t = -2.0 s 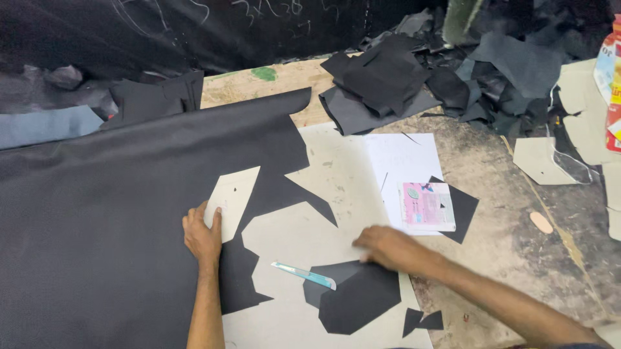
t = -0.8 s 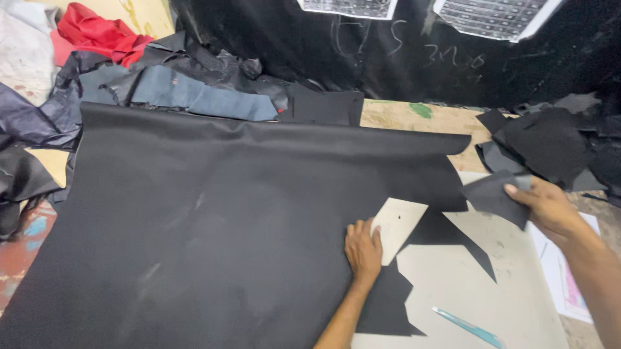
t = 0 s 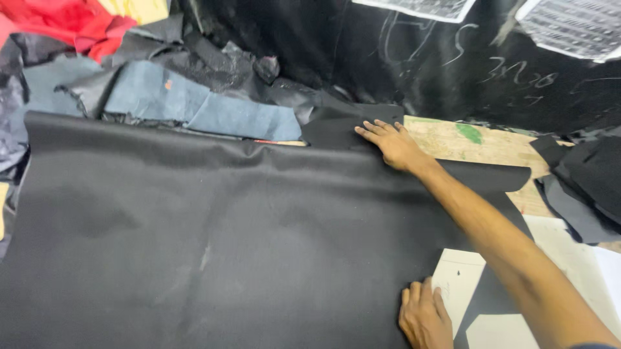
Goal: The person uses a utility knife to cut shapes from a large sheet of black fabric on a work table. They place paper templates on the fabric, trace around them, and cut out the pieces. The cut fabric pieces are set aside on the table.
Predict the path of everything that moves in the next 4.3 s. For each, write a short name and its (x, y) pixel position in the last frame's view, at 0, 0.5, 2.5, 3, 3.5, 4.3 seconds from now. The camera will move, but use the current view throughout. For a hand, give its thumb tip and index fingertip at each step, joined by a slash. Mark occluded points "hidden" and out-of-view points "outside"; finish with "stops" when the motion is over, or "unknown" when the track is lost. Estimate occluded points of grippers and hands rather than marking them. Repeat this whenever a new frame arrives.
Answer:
left hand: (438, 290)/(428, 279) (425, 289)/(414, 275) outside outside outside outside
right hand: (388, 147)/(357, 127) outside unknown

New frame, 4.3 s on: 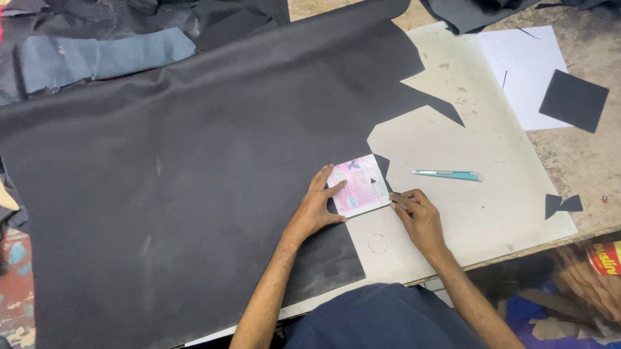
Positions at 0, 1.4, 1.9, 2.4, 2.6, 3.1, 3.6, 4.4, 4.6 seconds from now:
teal utility knife: (448, 174) (393, 167) (384, 164) (409, 209) (391, 195) (346, 161) (343, 170) (337, 186) (335, 183)
thin black fabric scrap: hidden hidden hidden (392, 178) (397, 187) (452, 244) stops
left hand: (346, 225)/(346, 182) (366, 193)/(371, 164) (368, 193)/(373, 164) (367, 194)/(371, 163) (368, 193)/(369, 163) (370, 203)/(366, 173) (372, 209)/(363, 178) (344, 167)/(361, 164) (341, 168)/(362, 160)
right hand: (393, 206)/(391, 195) (395, 176)/(395, 161) (380, 167)/(378, 153) (416, 218)/(408, 206) (420, 186)/(413, 182) (360, 159)/(342, 154) (347, 167)/(333, 160) (332, 186)/(333, 173) (328, 182)/(329, 173)

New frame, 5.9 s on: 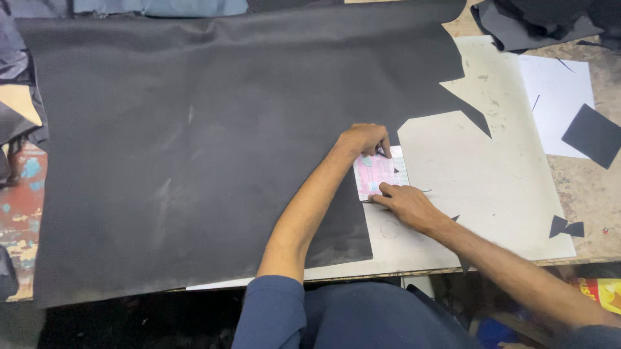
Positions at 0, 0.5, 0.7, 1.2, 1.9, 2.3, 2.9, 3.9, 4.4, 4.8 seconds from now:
teal utility knife: (402, 210) (436, 200) stops
pink square paper template: (381, 174) (384, 173) (380, 154) (340, 108) (351, 106) (351, 106) (333, 106) (330, 108) (350, 111) (550, 282)
black square fabric piece: (593, 136) (593, 136) (593, 136) (593, 136) (585, 137) (579, 137) (395, 150) outside stops
black square fabric piece: hidden hidden (382, 188) (365, 178) (570, 138) (567, 139) (385, 151) outside stops
left hand: (372, 155)/(391, 155) (371, 182)/(373, 143) (372, 147)/(369, 131) (325, 109)/(314, 104) (337, 103)/(318, 100) (338, 100)/(319, 101) (323, 105)/(305, 100) (321, 105)/(311, 102) (362, 128)/(354, 122) (565, 297)/(565, 289)
right hand: (388, 202)/(374, 197) (413, 188)/(414, 182) (406, 177)/(414, 177) (391, 165)/(400, 147) (611, 125)/outside (603, 124)/(613, 102) (422, 114)/(410, 102) (381, 122)/(386, 98) (498, 249)/(496, 230) outside

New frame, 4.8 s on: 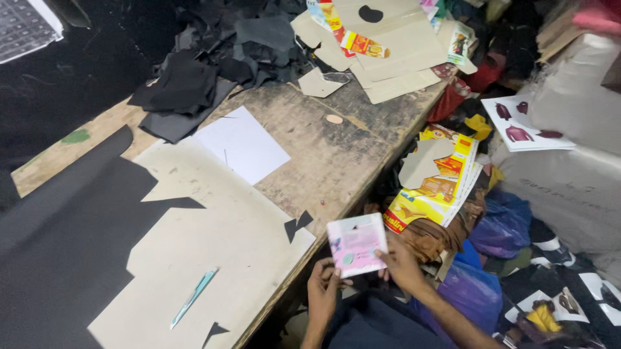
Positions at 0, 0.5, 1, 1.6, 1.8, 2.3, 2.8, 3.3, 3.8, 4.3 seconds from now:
large black fabric sheet: (44, 252) (44, 252) (44, 252) (44, 252) (44, 252) outside outside outside outside outside
teal utility knife: (195, 297) (195, 297) (195, 297) (203, 286) (231, 198) (249, 177) stops
pink square paper template: (358, 244) (421, 172) (421, 172) hidden hidden hidden hidden hidden hidden hidden
left hand: (337, 270)/(336, 262) (305, 280)/(292, 271) (263, 310)/(232, 304) outside outside outside outside outside outside (183, 255)/(155, 232)
right hand: (375, 248)/(375, 233) (381, 231)/(379, 217) (328, 266)/(318, 257) (221, 275)/(211, 273) (242, 204)/(238, 197) (160, 209)/(168, 191) (148, 199)/(156, 198) (132, 217)/(153, 225) (231, 300)/(244, 301) (238, 308)/(249, 299)

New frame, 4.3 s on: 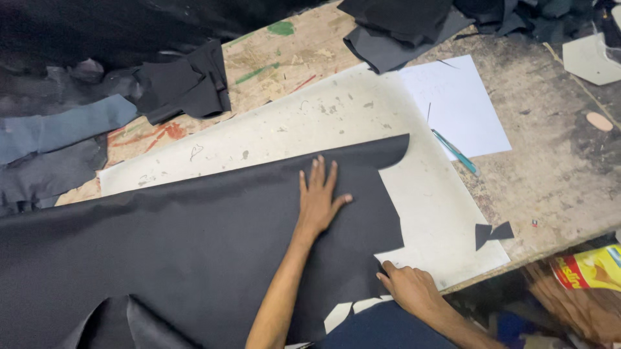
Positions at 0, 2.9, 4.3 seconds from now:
large black fabric sheet: (184, 271) (197, 263) (197, 263)
left hand: (352, 199)/(334, 163) (492, 223)/(472, 210) (349, 182)/(341, 158)

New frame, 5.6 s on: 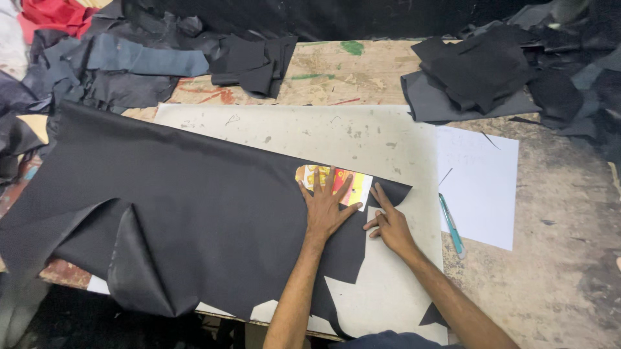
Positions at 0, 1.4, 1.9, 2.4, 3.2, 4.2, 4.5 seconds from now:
teal utility knife: (451, 225) (451, 225) (458, 219) hidden hidden (391, 173) (379, 174)
left hand: (361, 205)/(350, 174) (361, 206)/(350, 175) (343, 186)/(357, 173) (349, 178)/(342, 172) (353, 192)/(339, 176) stops
right hand: (378, 213)/(380, 184) (384, 215)/(373, 199) (463, 224)/(465, 219) (343, 212)/(340, 202) (308, 195)/(310, 185) (383, 199)/(370, 201) (377, 203)/(373, 204)

